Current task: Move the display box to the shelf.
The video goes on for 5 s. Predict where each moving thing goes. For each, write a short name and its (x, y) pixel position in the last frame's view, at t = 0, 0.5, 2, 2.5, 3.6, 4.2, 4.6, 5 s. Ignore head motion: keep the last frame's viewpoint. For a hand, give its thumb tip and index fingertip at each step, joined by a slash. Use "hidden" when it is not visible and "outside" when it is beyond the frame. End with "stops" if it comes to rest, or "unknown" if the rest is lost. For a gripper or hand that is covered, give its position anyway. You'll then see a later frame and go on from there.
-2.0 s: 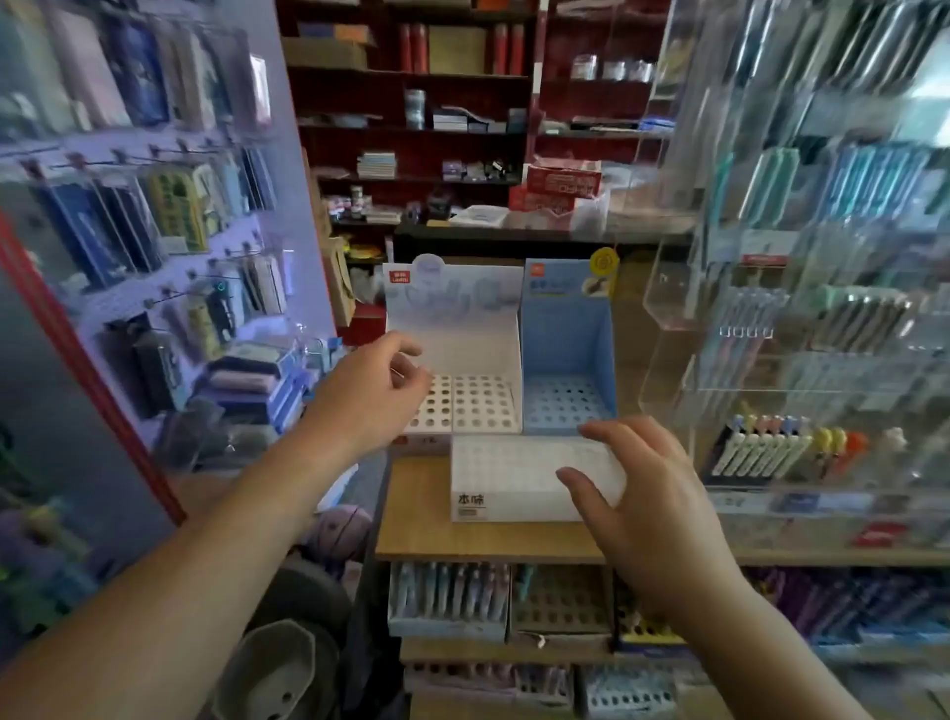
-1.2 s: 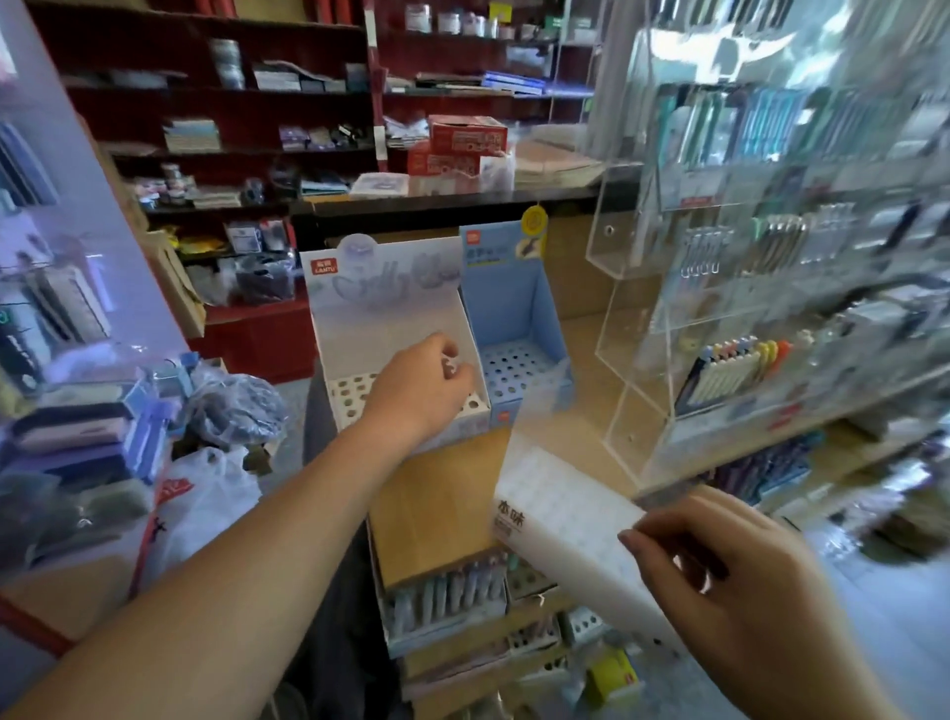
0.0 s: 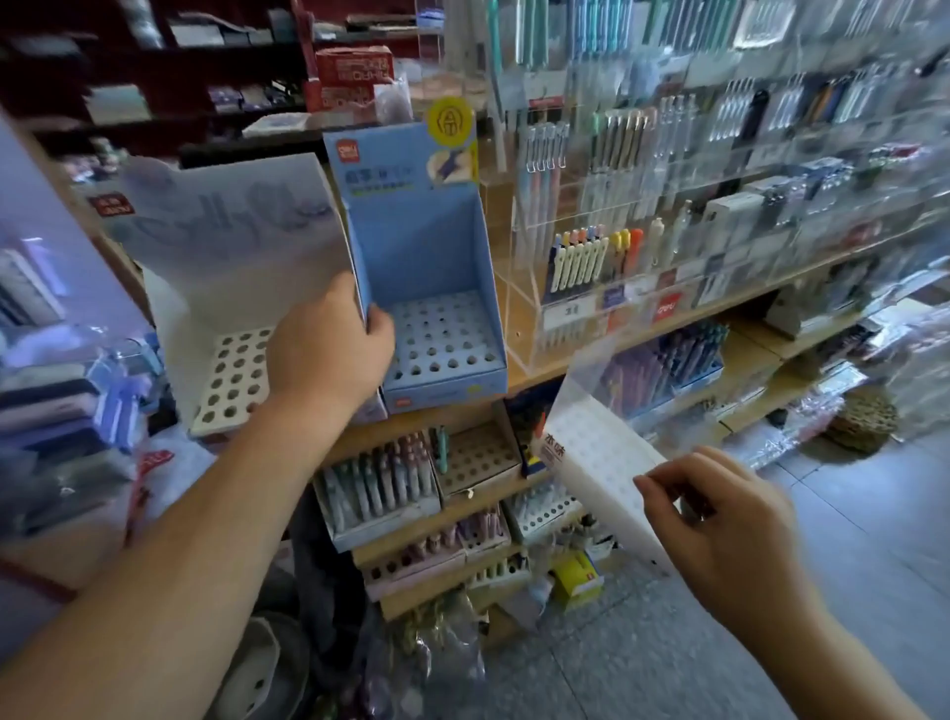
white cardboard pen display box: (245, 297) (553, 406) (920, 437) outside outside outside outside outside
blue cardboard pen display box: (420, 267) (766, 435) outside outside outside outside outside outside
translucent plastic pen display box: (612, 460) (816, 684) outside outside outside outside outside outside
left hand: (371, 300)/(360, 303) (686, 469)/(673, 435) outside outside outside outside outside outside
right hand: (640, 488)/(651, 502) (840, 701)/outside outside outside outside outside outside outside

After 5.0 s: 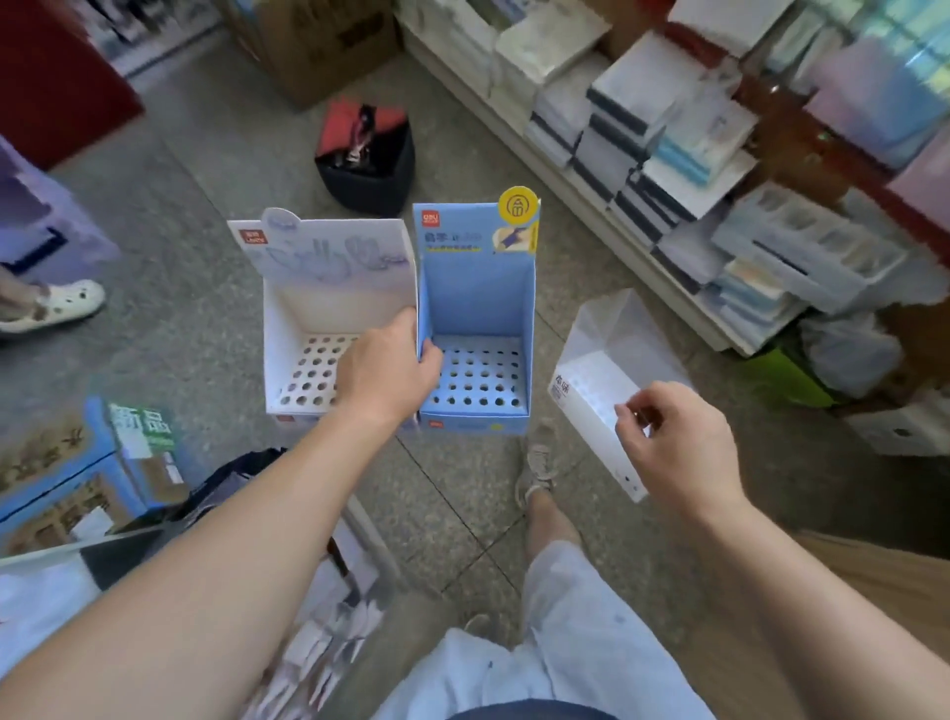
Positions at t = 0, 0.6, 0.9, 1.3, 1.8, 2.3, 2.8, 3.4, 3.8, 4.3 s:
white cardboard pen display box: (335, 316) (251, 56) outside outside outside outside outside outside outside outside
blue cardboard pen display box: (475, 316) outside outside outside outside outside outside outside outside outside
translucent plastic pen display box: (612, 393) (454, 3) outside outside outside outside outside outside outside outside
left hand: (424, 339)/(415, 336) (322, 15)/(319, 24) outside outside outside outside outside outside outside outside
right hand: (623, 413)/(631, 424) (475, 35)/(480, 35) outside outside outside outside outside outside outside outside

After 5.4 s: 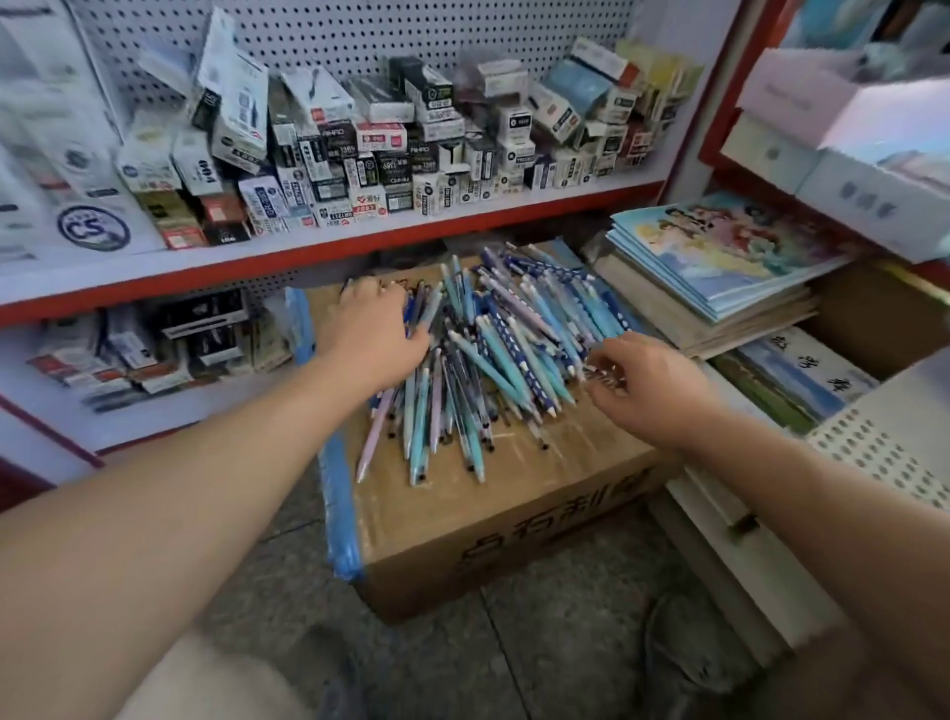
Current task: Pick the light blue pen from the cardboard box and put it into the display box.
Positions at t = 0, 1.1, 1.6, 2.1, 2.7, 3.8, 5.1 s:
pile of assorted pens: (482, 349) (479, 374) (483, 369) (477, 365) (484, 360) (486, 369) (520, 339)
left hand: (424, 324)/(399, 317) (424, 287)/(381, 266) (428, 311)/(393, 284) (455, 327)/(419, 286) (436, 291)/(386, 277) (480, 279)/(473, 261) (522, 349)/(517, 354)
right hand: (586, 379)/(587, 367) (520, 271)/(516, 257) (558, 277)/(546, 267) (531, 314)/(532, 284) (539, 295)/(544, 271) (493, 278)/(479, 267) (619, 367)/(637, 366)

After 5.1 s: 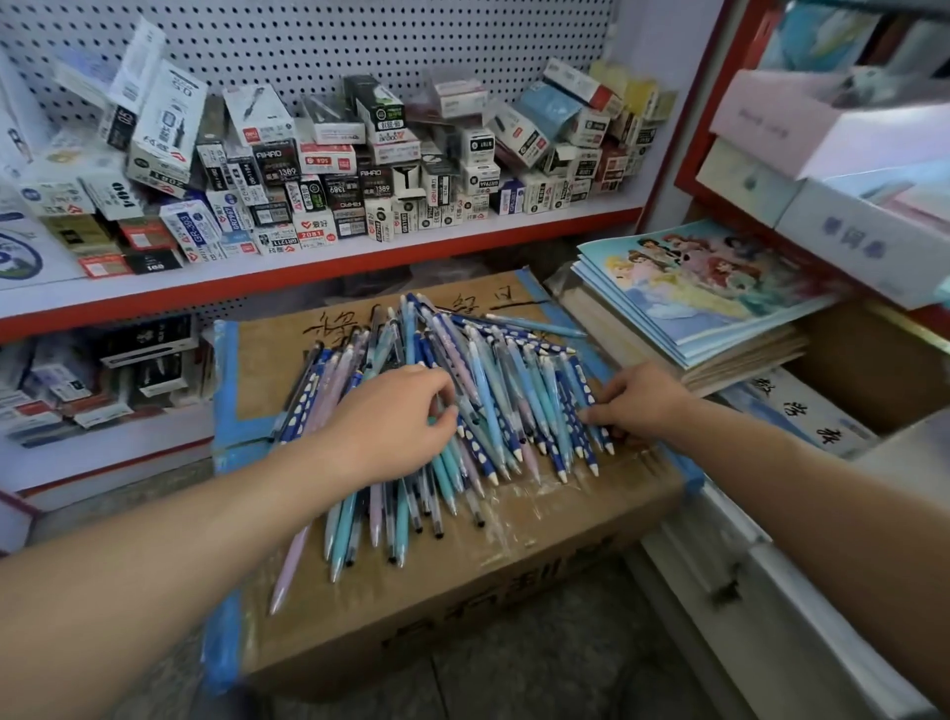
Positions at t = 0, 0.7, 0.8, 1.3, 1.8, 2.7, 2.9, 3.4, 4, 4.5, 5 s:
bunch of light blue pens: hidden hidden hidden hidden (540, 389) (555, 375) (510, 395) (480, 406) (485, 391) (478, 406) (477, 408)
left hand: (458, 401)/(455, 405) (469, 401)/(464, 388) (468, 402)/(465, 386) (475, 399)/(465, 390) (468, 399)/(461, 385) (484, 382)/(486, 384) (519, 410)/(524, 398) (493, 415)/(496, 413) (503, 397)/(506, 390) (492, 418)/(493, 406) (493, 424)/(496, 406)
right hand: (577, 418)/(598, 415) (504, 406)/(552, 392) (498, 402)/(547, 388) (492, 365)/(548, 370) (531, 387)/(557, 375) (547, 367)/(561, 382) (514, 377)/(514, 393) (538, 415)/(564, 422) (544, 386)/(556, 396) (566, 408)/(583, 403) (565, 410)/(579, 407)

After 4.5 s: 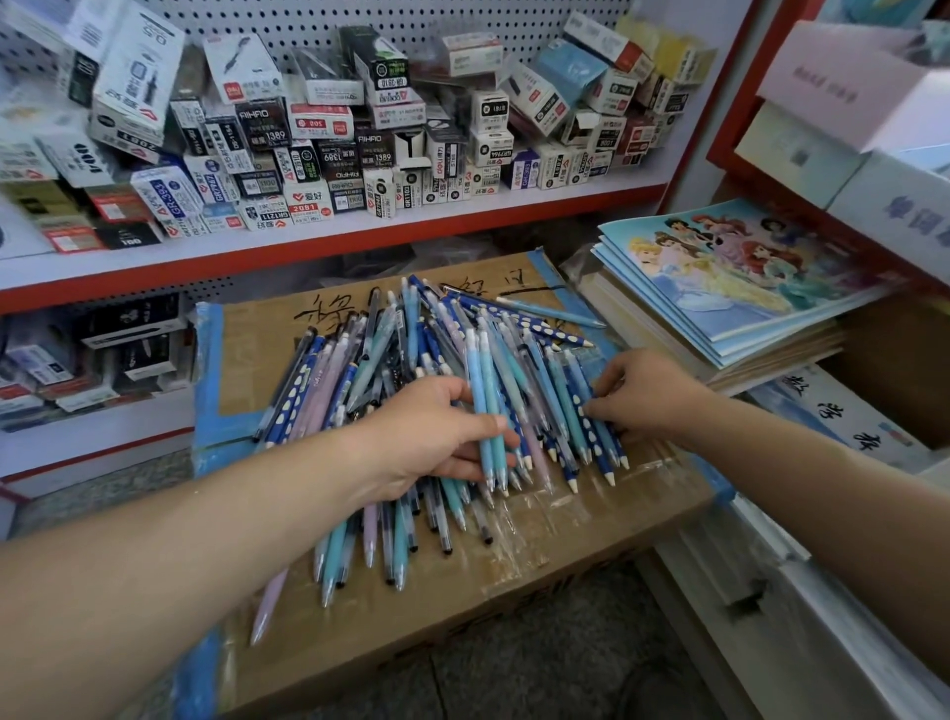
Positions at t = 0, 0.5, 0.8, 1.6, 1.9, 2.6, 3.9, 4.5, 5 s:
bunch of light blue pens: (487, 408) (486, 410) (485, 413) (471, 410) (455, 415) (429, 405) stops
left hand: (503, 423)/(504, 408) (504, 429)/(507, 408) (503, 430)/(507, 411) (498, 416)/(504, 407) (480, 418)/(484, 414) (473, 419)/(486, 399) (456, 419)/(464, 399) (469, 413)/(484, 387) (461, 411)/(465, 390)
right hand: (584, 409)/(603, 403) (583, 412)/(598, 408) (569, 404)/(580, 410) (555, 380)/(566, 383) (548, 404)/(569, 395) (489, 378)/(504, 379) (476, 391)/(505, 395) (458, 383)/(472, 390) (488, 365)/(524, 349)

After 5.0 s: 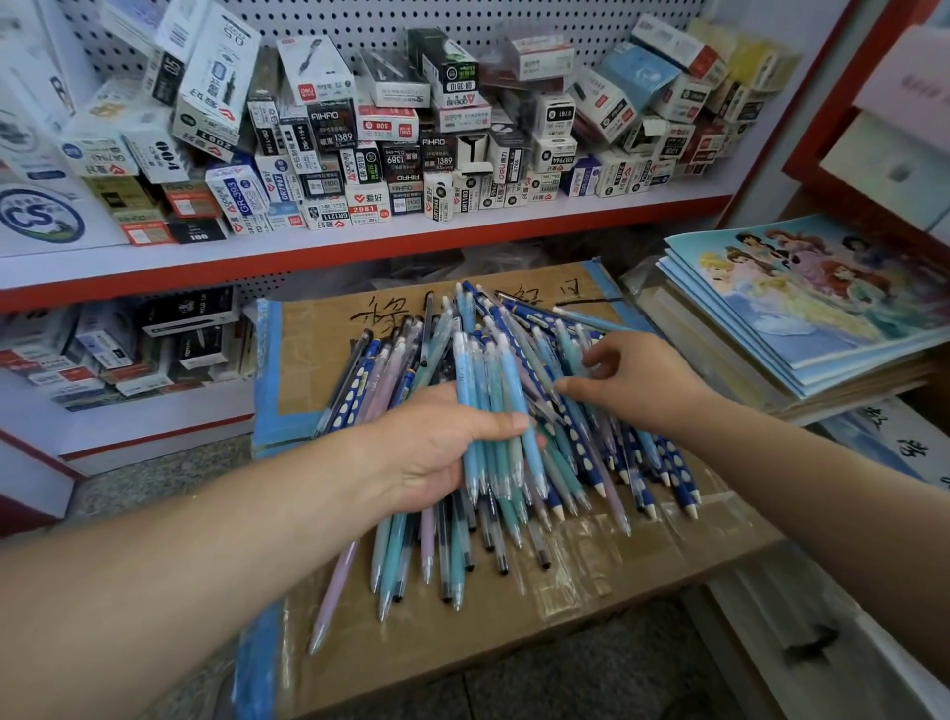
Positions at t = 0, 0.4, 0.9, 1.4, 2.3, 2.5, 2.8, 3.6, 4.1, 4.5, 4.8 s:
bunch of light blue pens: (494, 416) (493, 415) (497, 416) (584, 434) outside outside outside outside outside outside outside
light blue pen: hidden (568, 377) (572, 374) (639, 425) outside outside outside outside outside outside outside
left hand: (525, 428)/(527, 405) (522, 436)/(524, 406) (531, 432)/(530, 402) (623, 447)/(619, 418) outside outside outside outside outside outside outside
right hand: (550, 379)/(586, 364) (546, 394)/(585, 390) (557, 383)/(575, 379) (623, 448)/(634, 437) outside outside outside outside outside outside outside

